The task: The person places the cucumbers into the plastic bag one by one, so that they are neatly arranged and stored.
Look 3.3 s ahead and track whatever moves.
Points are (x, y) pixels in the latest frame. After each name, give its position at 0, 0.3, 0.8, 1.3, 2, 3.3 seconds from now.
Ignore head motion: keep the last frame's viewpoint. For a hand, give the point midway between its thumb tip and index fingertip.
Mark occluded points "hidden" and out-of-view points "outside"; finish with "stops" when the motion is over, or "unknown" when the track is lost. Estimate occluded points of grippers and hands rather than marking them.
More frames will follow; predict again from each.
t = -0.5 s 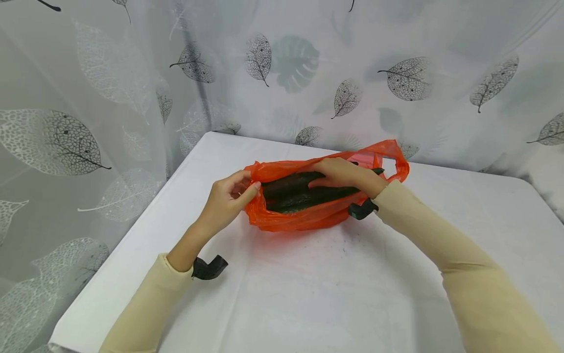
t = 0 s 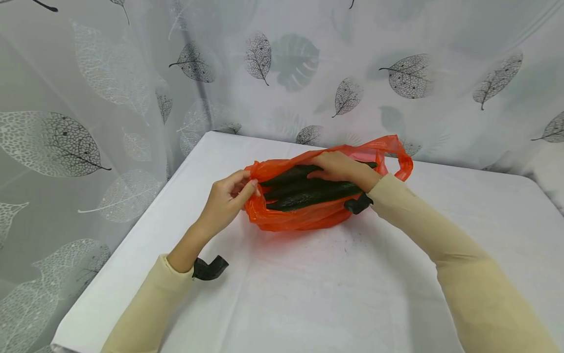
dark green cucumber: (315, 172) (314, 169) (312, 163) (310, 161) (310, 165) (316, 165)
right hand: (304, 171) (304, 168) (301, 163) (300, 161) (302, 162) (360, 175)

